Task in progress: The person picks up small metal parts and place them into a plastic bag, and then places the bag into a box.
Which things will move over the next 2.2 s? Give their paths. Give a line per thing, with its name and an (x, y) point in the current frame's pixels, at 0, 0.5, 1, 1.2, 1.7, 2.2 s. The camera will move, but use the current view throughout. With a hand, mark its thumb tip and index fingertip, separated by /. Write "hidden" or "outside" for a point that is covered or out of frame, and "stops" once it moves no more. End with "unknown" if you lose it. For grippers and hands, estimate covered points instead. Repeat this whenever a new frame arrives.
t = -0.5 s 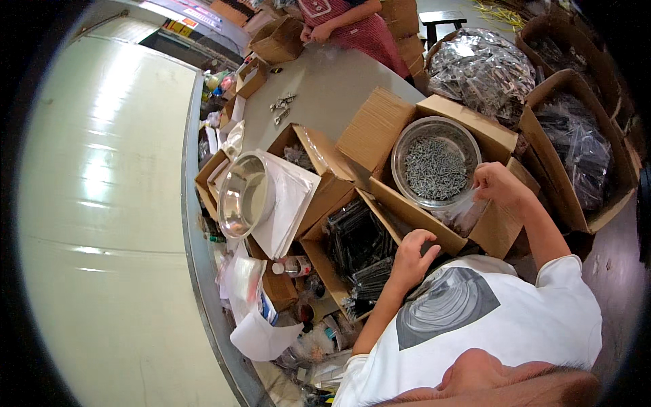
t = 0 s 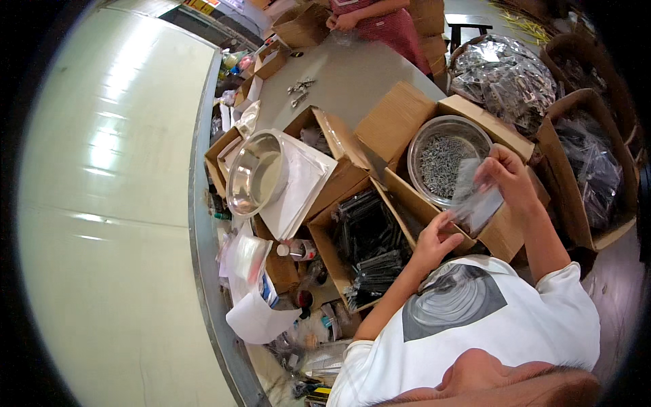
small clear plastic bag: (470, 193) (433, 217) (382, 252) (375, 268) (365, 296) (358, 290)
left hand: (460, 232)/(457, 220) (435, 241)/(440, 242) (403, 269)/(407, 276) (399, 275)/(399, 282) (354, 300)/(354, 298) (341, 308)/(347, 304)
right hand: (486, 158)/(491, 169) (446, 183)/(452, 175) (402, 271)/(402, 262) (400, 264)/(398, 263) (368, 260)/(367, 256) (379, 240)/(376, 235)

